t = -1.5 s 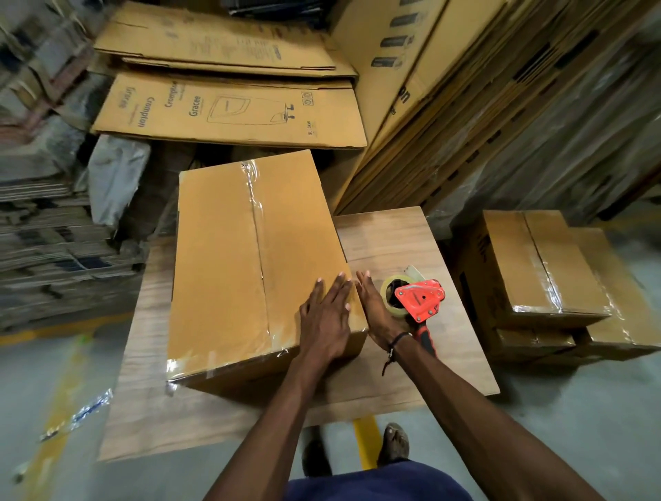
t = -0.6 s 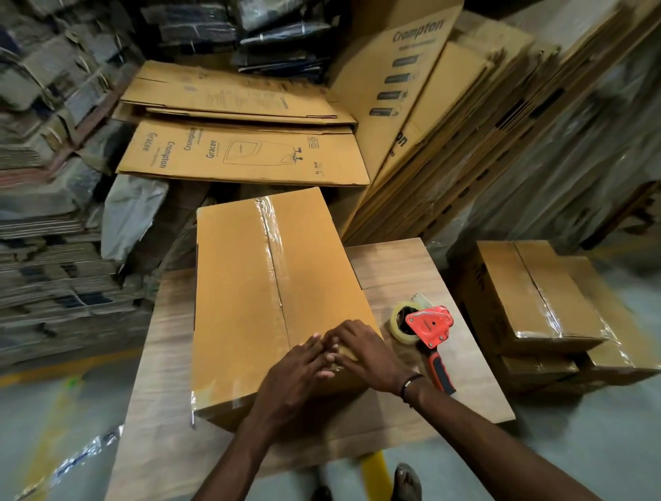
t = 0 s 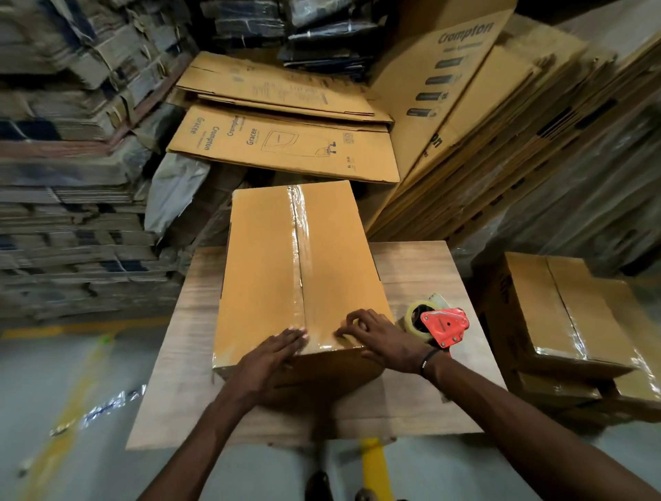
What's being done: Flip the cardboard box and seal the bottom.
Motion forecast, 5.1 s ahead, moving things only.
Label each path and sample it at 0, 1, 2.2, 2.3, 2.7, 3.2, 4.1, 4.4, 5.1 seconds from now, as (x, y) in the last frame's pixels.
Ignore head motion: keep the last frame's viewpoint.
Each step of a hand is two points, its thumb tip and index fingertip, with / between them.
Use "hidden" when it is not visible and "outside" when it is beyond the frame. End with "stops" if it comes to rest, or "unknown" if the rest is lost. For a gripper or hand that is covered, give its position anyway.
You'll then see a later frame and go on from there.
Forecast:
left hand: (285, 368)/(306, 334) (254, 371)/(253, 347) (214, 376)/(207, 367) (214, 378)/(209, 362) (202, 384)/(218, 348) (211, 366)/(223, 342) (323, 378)/(329, 330) (329, 376)/(330, 329) (331, 366)/(323, 325)
right hand: (358, 351)/(339, 327) (358, 359)/(349, 330) (301, 360)/(277, 344) (299, 360)/(277, 344) (299, 360)/(278, 343) (301, 361)/(278, 345) (404, 349)/(389, 324) (395, 344)/(388, 324) (356, 323)/(356, 297)

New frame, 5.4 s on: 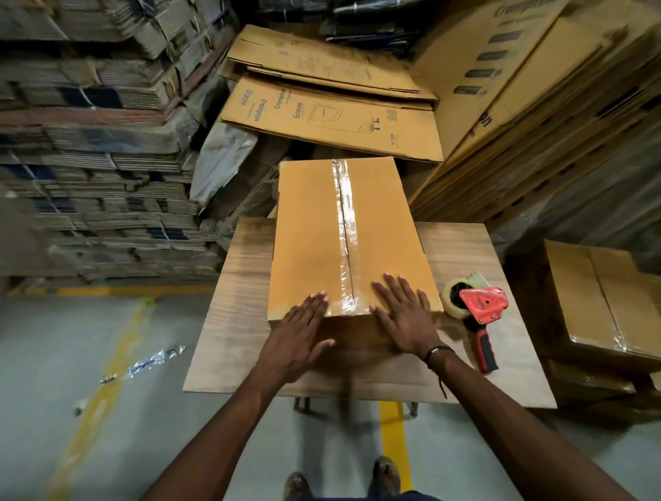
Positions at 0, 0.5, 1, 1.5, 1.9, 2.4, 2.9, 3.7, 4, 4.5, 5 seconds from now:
taped brown cardboard box: (348, 250) (348, 250) (348, 250) (345, 254) (316, 270) (311, 268) (299, 262) (332, 244) (354, 253) (352, 255) (352, 265)
left hand: (333, 337)/(324, 297) (350, 337)/(344, 299) (298, 327)/(293, 296) (292, 278)/(272, 260) (311, 328)/(278, 314) (256, 271)/(235, 255) (227, 234)/(210, 216) (281, 288)/(254, 279) (318, 311)/(289, 304) (284, 255)/(271, 230) (287, 287)/(274, 260)
right hand: (376, 306)/(376, 282) (357, 322)/(352, 298) (412, 305)/(411, 284) (403, 271)/(422, 254) (390, 253)/(392, 234) (330, 291)/(360, 266) (271, 320)/(281, 281) (374, 265)/(382, 251) (347, 276)/(387, 265) (351, 281)/(389, 265) (389, 272)/(411, 254)

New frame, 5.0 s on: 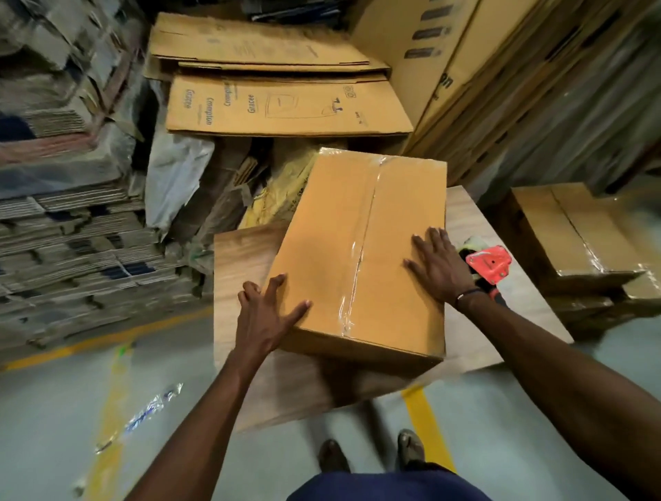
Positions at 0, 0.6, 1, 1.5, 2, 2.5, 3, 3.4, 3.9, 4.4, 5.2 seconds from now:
taped brown cardboard box: (367, 260) (362, 245) (371, 236) stops
red tape dispenser: (487, 265) (487, 265) (487, 265) (480, 270) (479, 260) (492, 196) (359, 238) (330, 261) (352, 273) (384, 283) (374, 290)
left hand: (309, 303)/(283, 276) (334, 300)/(303, 285) (349, 289)/(319, 278) (476, 241)/(473, 235) (463, 240)/(466, 239) (452, 223)/(458, 232) (346, 298)/(359, 283) (304, 319)/(320, 298) (301, 307)/(309, 317) (287, 319)/(299, 331) (323, 307)/(301, 311)
right hand: (407, 259)/(420, 235) (419, 261)/(431, 238) (433, 242)/(439, 222) (488, 299)/(504, 300) (491, 270)/(501, 283) (545, 189)/(525, 226) (403, 225)/(386, 267) (363, 247)/(349, 294) (383, 261)/(400, 304) (411, 268)/(429, 311) (409, 272)/(427, 309)

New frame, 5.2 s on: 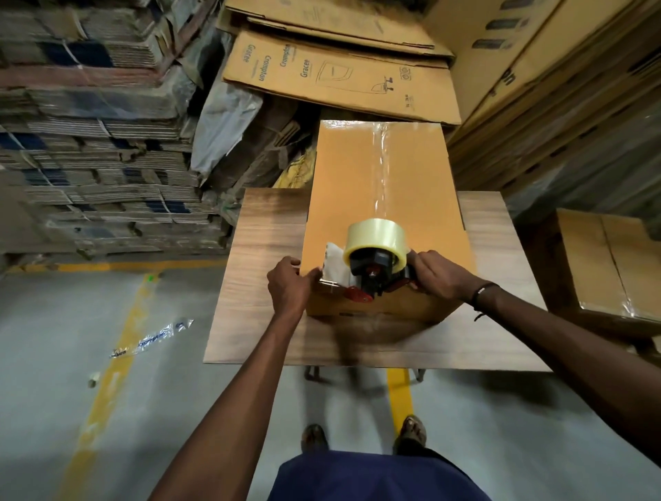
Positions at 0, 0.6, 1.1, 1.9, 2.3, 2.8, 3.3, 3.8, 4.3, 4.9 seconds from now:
red tape dispenser: (372, 262) (476, 267) (480, 266) (537, 272) (528, 275) (519, 271) (520, 269) (524, 265) (503, 278) (524, 280)
left hand: (320, 266)/(301, 266) (323, 269)/(295, 264) (419, 281)/(406, 243) (429, 271)/(416, 249) (468, 254)/(457, 273) (527, 236)/(487, 269) (528, 244)/(488, 268) (509, 240)/(485, 264) (498, 246)/(480, 265) (489, 248)/(478, 266)
right hand: (405, 248)/(416, 290) (502, 273)/(506, 281) (501, 278)/(504, 275) (558, 273)/(563, 284) (559, 258)/(568, 294) (542, 250)/(552, 269) (543, 254)/(560, 278) (541, 284)/(539, 301) (507, 315)/(512, 318) (527, 301)/(527, 302)

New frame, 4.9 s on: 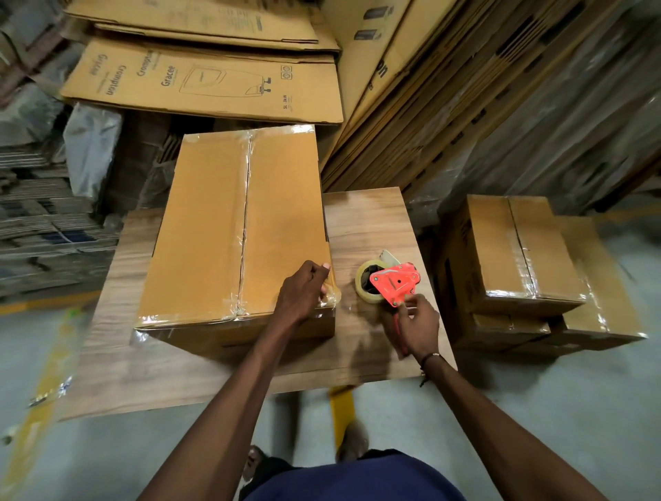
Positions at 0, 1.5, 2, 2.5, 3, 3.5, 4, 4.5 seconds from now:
left hand: (327, 263)/(326, 280) (254, 291)/(255, 292) (228, 327)/(243, 308) (231, 321)/(239, 297) (161, 330)/(176, 295) (147, 330)/(169, 294) (118, 337)/(154, 304) (131, 332)/(156, 308)
right hand: (401, 306)/(402, 307) (296, 276)/(305, 277) (257, 320)/(259, 312) (272, 318)/(265, 290) (300, 315)/(291, 286) (331, 310)/(301, 289) (339, 316)/(306, 288) (334, 312)/(304, 290)

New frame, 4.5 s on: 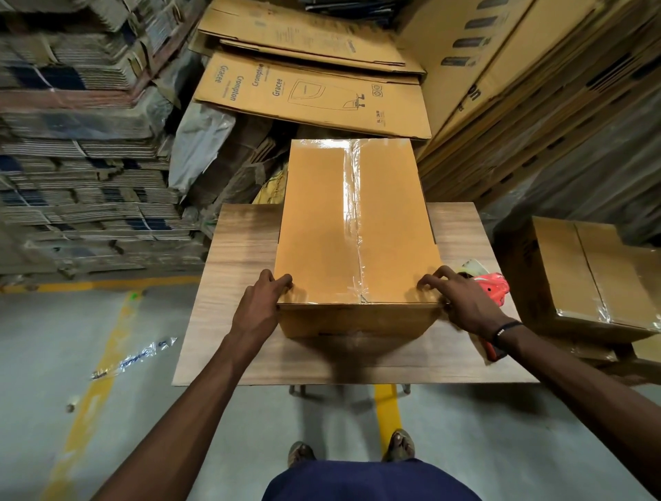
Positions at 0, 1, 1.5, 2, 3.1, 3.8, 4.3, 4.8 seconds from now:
taped brown cardboard box: (357, 236) (357, 236) (356, 235) (356, 235) (356, 231) (366, 201) (517, 225) outside
left hand: (269, 307)/(291, 288) (321, 301)/(276, 279) (327, 298)/(273, 284) (321, 296)/(272, 281) (308, 211)/(297, 218) (310, 187)/(288, 193) (455, 199)/(428, 182) outside
right hand: (448, 308)/(420, 286) (408, 297)/(441, 265) (392, 295)/(440, 277) (389, 298)/(439, 275) (412, 215)/(414, 218) (450, 180)/(448, 180) outside outside

